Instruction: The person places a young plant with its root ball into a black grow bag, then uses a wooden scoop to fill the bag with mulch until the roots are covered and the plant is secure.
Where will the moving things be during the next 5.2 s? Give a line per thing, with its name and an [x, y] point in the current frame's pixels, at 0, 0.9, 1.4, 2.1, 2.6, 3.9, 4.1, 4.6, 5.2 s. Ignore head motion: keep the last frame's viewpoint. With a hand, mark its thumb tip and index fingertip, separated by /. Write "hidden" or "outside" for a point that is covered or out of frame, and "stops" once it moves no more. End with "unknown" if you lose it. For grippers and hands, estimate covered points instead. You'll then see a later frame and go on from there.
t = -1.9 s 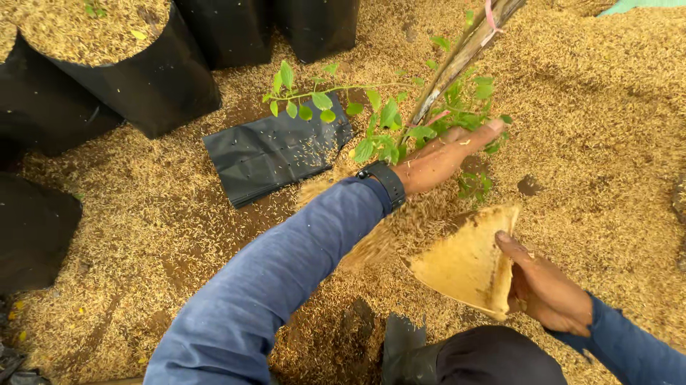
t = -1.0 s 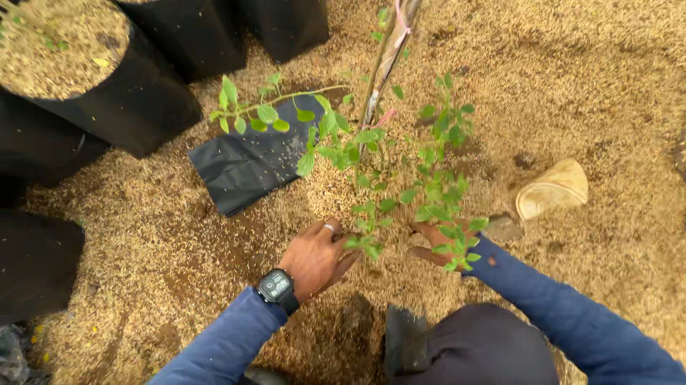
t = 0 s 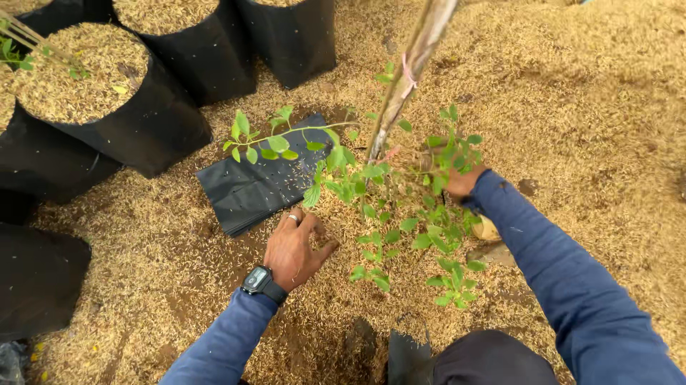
black grow bag with staked young plant: [375, 209] [379, 209] [386, 211] [381, 214] [384, 212] [375, 223] [374, 233] [371, 221] [372, 216]
left hand: [335, 242]/[318, 229] [328, 200]/[326, 175] [347, 268]/[352, 256] [348, 272]/[353, 266] [332, 233]/[325, 209] [302, 212]/[296, 218] [304, 211]/[296, 212] [304, 214]/[301, 219] [312, 208]/[309, 189]
right hand: [433, 171]/[431, 161] [439, 177]/[430, 163] [440, 269]/[430, 248] [415, 291]/[399, 276] [445, 228]/[435, 204] [448, 194]/[448, 192] [444, 192]/[443, 190] [443, 195]/[449, 195] [421, 164]/[415, 159]

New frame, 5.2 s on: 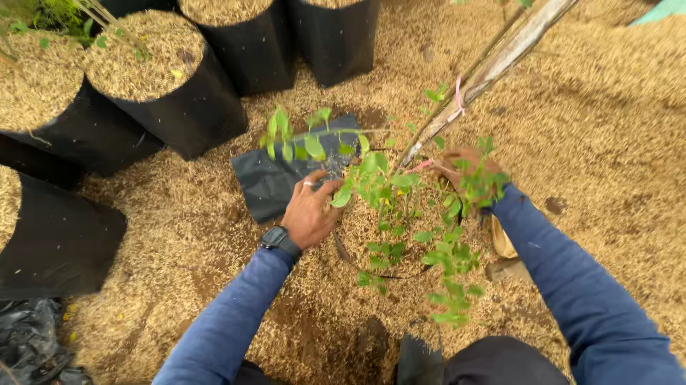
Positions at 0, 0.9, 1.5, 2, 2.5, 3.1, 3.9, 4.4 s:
black grow bag with staked young plant: [397, 216] [395, 212] [398, 213] [403, 212] [405, 215] [400, 214] [417, 217] [415, 208]
left hand: [338, 203]/[337, 185] [342, 246]/[326, 193] [410, 250]/[371, 183] [391, 253]/[368, 186] [388, 273]/[365, 195] [420, 216]/[366, 166] [402, 222]/[373, 178] [366, 268]/[371, 252]
right hand: [446, 171]/[441, 165] [438, 267]/[443, 251] [474, 245]/[473, 224] [455, 194]/[451, 185] [443, 254]/[451, 236] [432, 318]/[418, 295] [483, 290]/[462, 264] [457, 259]/[446, 234]

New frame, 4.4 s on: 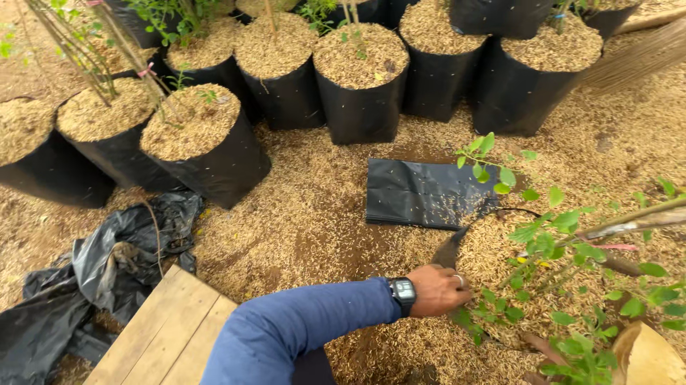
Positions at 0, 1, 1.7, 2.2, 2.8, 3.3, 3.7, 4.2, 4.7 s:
black grow bag with staked young plant: [531, 280] [539, 273] [511, 281] [508, 282] [386, 217] [283, 112] [291, 129] stops
left hand: [455, 305]/[468, 294] [471, 298]/[469, 293] [459, 253]/[440, 247] [452, 251]/[440, 258] [314, 198]/[316, 208] [223, 111]/[217, 114] [215, 98]/[216, 107] [327, 198]/[325, 186] [460, 301]/[445, 290]
right hand: [547, 358]/[547, 326] [499, 351]/[495, 312] [589, 322]/[590, 333] [580, 327]/[590, 316] [467, 216]/[469, 226] [337, 92]/[341, 105] [355, 104]/[364, 120] [524, 278]/[525, 280] [596, 357]/[583, 362]

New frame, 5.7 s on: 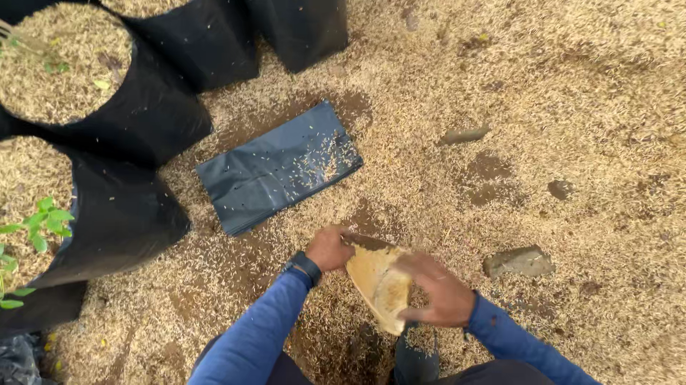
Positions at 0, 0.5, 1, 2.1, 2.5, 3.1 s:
pale yellow scoop: [379, 280] [373, 285] [372, 287] [596, 163] [466, 219] [444, 223]
left hand: [352, 247]/[356, 236] [356, 248]/[334, 265] [349, 246]/[332, 234] [331, 258]/[320, 242] [335, 254]/[325, 254] [331, 259]/[316, 251]
right hand: [404, 297]/[403, 257] [409, 306]/[395, 302] [381, 280]/[387, 281] [568, 174]/[637, 165] [476, 236]/[467, 225] [414, 205]/[413, 200]

